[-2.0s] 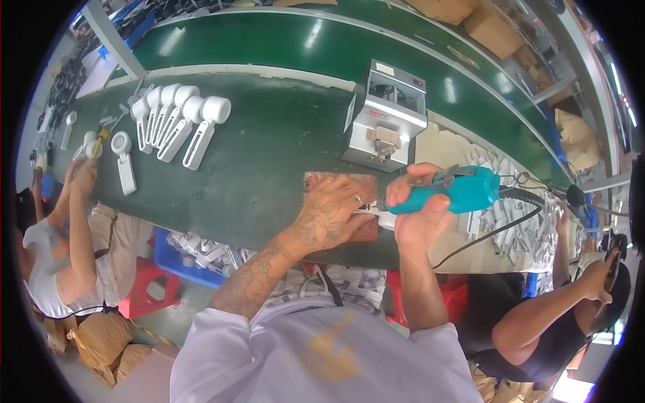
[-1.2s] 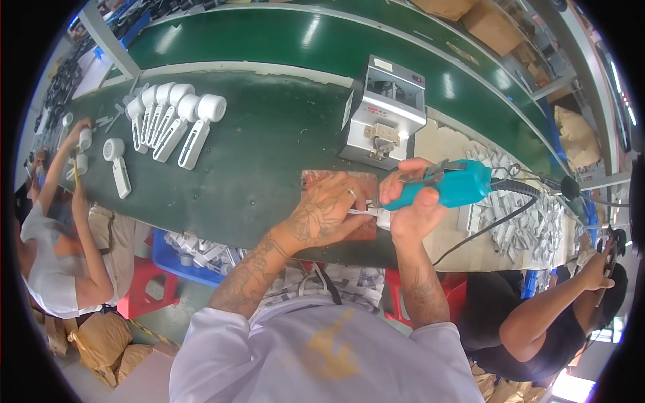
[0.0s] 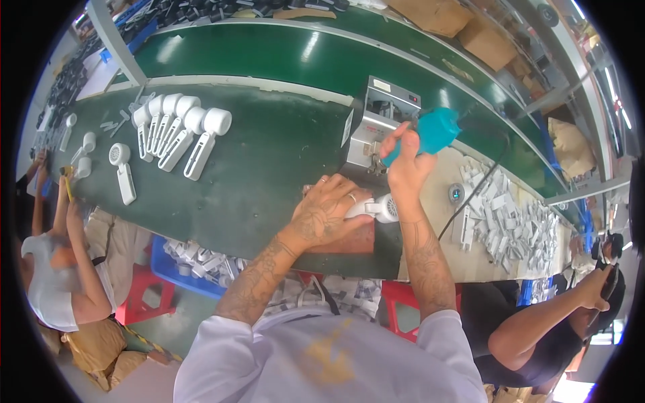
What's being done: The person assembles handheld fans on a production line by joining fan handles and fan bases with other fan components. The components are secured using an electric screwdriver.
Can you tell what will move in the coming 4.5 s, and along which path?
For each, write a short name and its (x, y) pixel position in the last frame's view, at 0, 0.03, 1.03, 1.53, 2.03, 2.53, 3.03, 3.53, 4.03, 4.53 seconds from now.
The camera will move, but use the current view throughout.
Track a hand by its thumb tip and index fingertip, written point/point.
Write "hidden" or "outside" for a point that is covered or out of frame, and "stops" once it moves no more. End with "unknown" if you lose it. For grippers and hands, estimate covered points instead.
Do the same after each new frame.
teal electric screwdriver: (423, 136) (422, 135) (422, 167) (430, 141) (441, 179) (429, 187) (437, 212) (426, 266) (446, 287) (460, 249)
white handheld fan: (369, 209) (369, 208) (365, 210) (368, 209) (368, 209) (367, 209) (368, 224) (222, 147) stops
white handheld fan: (464, 212) (464, 212) (464, 212) (464, 212) (464, 212) (464, 212) (464, 212) (464, 212) (469, 205) (432, 226)
left hand: (366, 220)/(368, 195) (366, 220)/(368, 195) (367, 220)/(363, 198) (362, 212)/(367, 195) (361, 212)/(367, 195) (360, 213)/(366, 197) (356, 235)/(364, 217) (298, 161)/(293, 147) (463, 213)/(452, 207) (380, 225)/(381, 210)
right hand: (410, 131)/(397, 131) (407, 129)/(395, 131) (407, 166)/(393, 166) (414, 131)/(402, 131) (424, 172)/(406, 166) (411, 187)/(395, 184) (428, 218)/(405, 203) (408, 272)/(403, 254) (427, 291)/(424, 271) (453, 255)/(429, 234)

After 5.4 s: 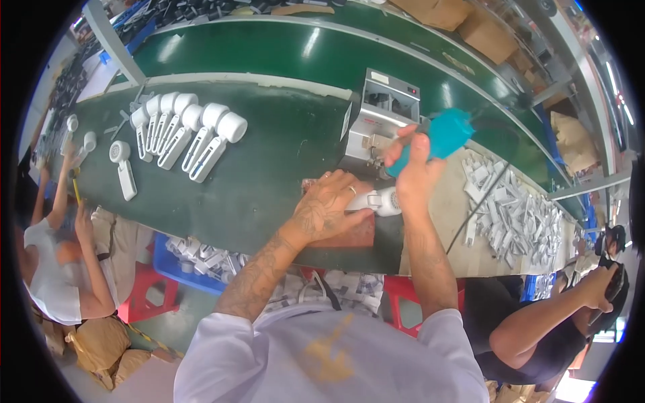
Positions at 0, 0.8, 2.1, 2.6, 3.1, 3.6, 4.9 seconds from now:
teal electric screwdriver: (435, 140) (425, 158) (442, 180) (433, 181) (471, 183) (452, 157) (447, 157)
white handheld fan: (369, 201) (368, 202) (372, 202) (370, 200) (380, 212) (306, 175) (127, 147)
left hand: (365, 211)/(369, 188) (366, 210)/(362, 193) (363, 207)/(367, 191) (362, 206)/(367, 191) (368, 219)/(373, 199) (299, 199)/(300, 178) (131, 155)/(120, 154)
right hand: (416, 131)/(402, 133) (409, 156)/(395, 159) (424, 179)/(407, 169) (418, 180)/(400, 180) (470, 175)/(445, 163) (442, 150)/(444, 143) (433, 151)/(430, 147)

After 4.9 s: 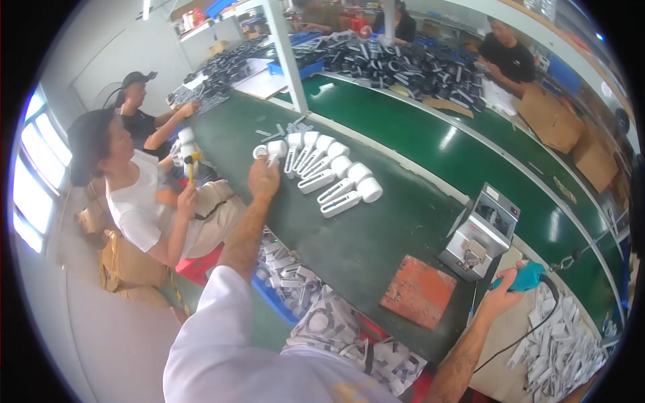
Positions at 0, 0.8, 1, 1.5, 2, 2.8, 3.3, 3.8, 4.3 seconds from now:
left hand: (275, 164)/(266, 157) (420, 212)/(422, 204) (429, 212)/(428, 210) (430, 223)/(430, 221) (407, 221)/(419, 216) (417, 231)/(426, 227) (417, 232)/(425, 227) (419, 231)/(425, 227) (422, 228)/(425, 226)
right hand: (513, 268)/(512, 265) (502, 267)/(513, 259) (498, 270)/(511, 259) (493, 268)/(504, 258) (498, 268)/(506, 259) (507, 268)/(510, 260) stops

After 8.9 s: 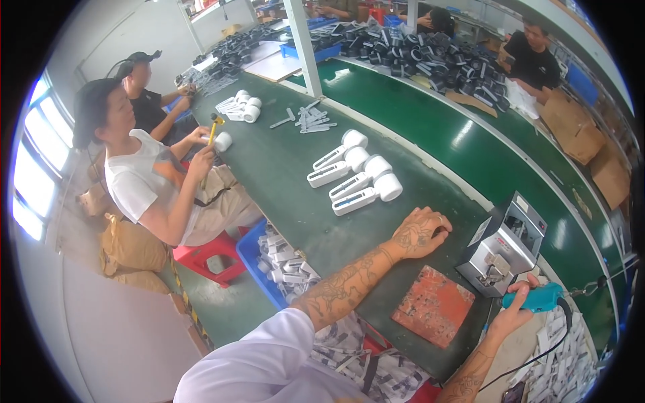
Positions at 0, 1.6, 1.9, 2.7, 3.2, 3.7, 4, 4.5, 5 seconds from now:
teal electric screwdriver: (536, 297) (537, 298) (536, 298) (544, 296) (548, 300) (517, 340) outside outside (533, 371)
white handheld fan: hidden hidden (520, 338) (520, 338) (520, 338) (520, 338) (520, 338) (529, 317) (465, 322)
left hand: (444, 234)/(446, 231) (444, 234)/(445, 231) (444, 235)/(446, 231) (413, 182)/(409, 180) (428, 199)/(427, 196) (422, 192)/(422, 187) (498, 277)/(495, 270) (522, 336)/(520, 321) (456, 321)/(462, 308)
right hand: (525, 284)/(529, 276) (526, 285)/(529, 277) (526, 284)/(529, 276) (540, 282)/(525, 286) (541, 282)/(543, 274) (512, 333)/(511, 326) (489, 391)/(491, 380) (483, 397)/(496, 388) (536, 378)/(525, 349)

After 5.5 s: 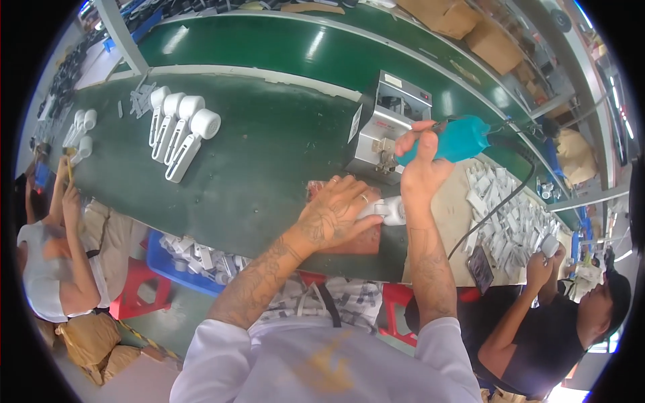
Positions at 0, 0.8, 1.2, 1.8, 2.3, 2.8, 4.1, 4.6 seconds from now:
teal electric screwdriver: (448, 142) (451, 168) (443, 169) (446, 135) (459, 182) (449, 193) (449, 272) (458, 292)
white handheld fan: (378, 211) (378, 211) (376, 212) (377, 211) (376, 209) (375, 210) (200, 135) (201, 135)
white handheld fan: hidden hidden (454, 217) (454, 217) (454, 217) (454, 217) (454, 217) (458, 192)
left hand: (377, 219)/(375, 195) (377, 219)/(373, 194) (378, 221)/(370, 198) (370, 213)/(374, 197) (370, 212)/(377, 193) (371, 214)/(374, 196) (216, 144)/(212, 125) (464, 211)/(449, 195)
right hand: (426, 128)/(416, 126) (427, 159)/(413, 156) (422, 160)/(409, 165) (424, 123)/(413, 124) (437, 169)/(420, 168) (428, 184)/(412, 184) (435, 286)/(415, 261) (442, 303)/(426, 275)

